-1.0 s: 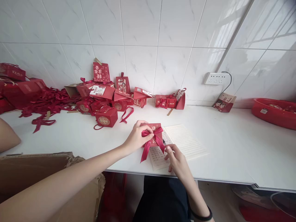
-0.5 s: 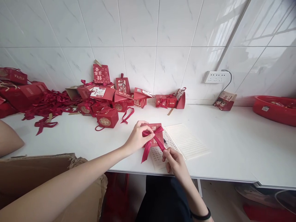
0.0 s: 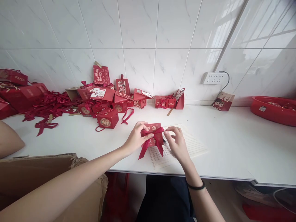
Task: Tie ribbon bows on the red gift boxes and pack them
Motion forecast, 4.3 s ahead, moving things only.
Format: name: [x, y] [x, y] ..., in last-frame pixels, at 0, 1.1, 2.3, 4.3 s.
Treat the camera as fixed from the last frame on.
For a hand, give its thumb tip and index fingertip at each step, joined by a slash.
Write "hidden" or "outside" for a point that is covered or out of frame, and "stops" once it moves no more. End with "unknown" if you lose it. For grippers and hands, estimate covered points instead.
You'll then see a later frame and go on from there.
red gift box with gold characters and ribbon bow: [153, 134] [155, 137] [157, 138] [65, 143]
left hand: [152, 134]/[147, 134] [150, 135]/[150, 135] [149, 135]/[147, 142] [29, 140]/[60, 139]
right hand: [166, 132]/[166, 133] [164, 131]/[163, 138] [168, 132]/[169, 141] unknown

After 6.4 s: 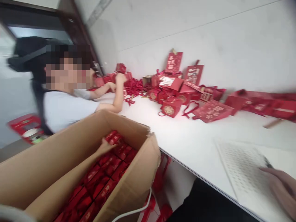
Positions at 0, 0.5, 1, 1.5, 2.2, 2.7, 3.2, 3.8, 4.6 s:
red floral gift box with ribbon tab: [212, 112] [212, 112] [212, 112] [212, 112] [212, 112] [212, 112] [212, 112] [212, 112] [216, 101]
black and clear pen: [270, 166] [280, 181] outside outside outside outside outside [272, 167] [272, 167]

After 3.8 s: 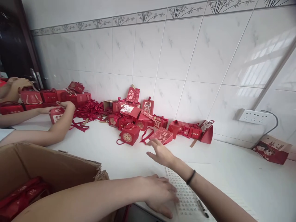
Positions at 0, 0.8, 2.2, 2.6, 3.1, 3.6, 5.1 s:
red gift box with gold emblem and cord handles: [130, 134] [130, 134] [130, 134] [129, 134] [149, 136] [170, 154] [172, 164]
red floral gift box with ribbon tab: [162, 136] [164, 130] [184, 130] stops
left hand: [172, 219]/[180, 203] [167, 196]/[169, 184] [165, 200]/[168, 187] [166, 190]/[168, 182] [167, 174]/[161, 164] [176, 171]/[170, 150] [170, 159]/[167, 153]
right hand: [149, 153]/[147, 146] [159, 134]/[161, 132] [177, 139]/[179, 138] [131, 140]/[137, 124] [149, 144]/[160, 126] [174, 181]/[192, 153] [181, 167]/[182, 165]

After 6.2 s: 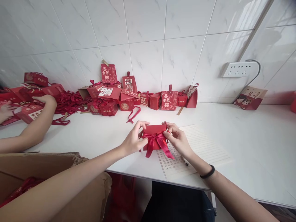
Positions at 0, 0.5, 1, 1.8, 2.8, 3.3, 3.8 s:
left hand: [147, 138]/[146, 131] [154, 136]/[152, 138] [153, 136]/[152, 138] [153, 134]/[152, 136] [145, 131]/[144, 136] [146, 131]/[143, 136] [153, 141]/[150, 143]
right hand: [164, 131]/[169, 137] [176, 121]/[174, 128] [140, 155]/[142, 159] [139, 159]/[144, 173] [164, 130]/[165, 137] [168, 134]/[168, 127] [161, 151]/[173, 128]

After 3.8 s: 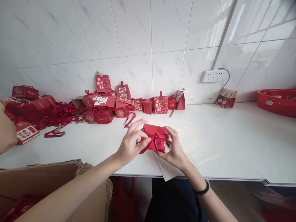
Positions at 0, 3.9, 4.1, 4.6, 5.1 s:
left hand: [149, 139]/[147, 142] [145, 167]/[150, 152] [153, 173]/[163, 156] [150, 175]/[163, 159] [149, 175]/[163, 160]
right hand: [157, 149]/[165, 127] [182, 144]/[175, 150] [174, 149]/[176, 154] [176, 154]/[185, 163] [177, 156]/[185, 163]

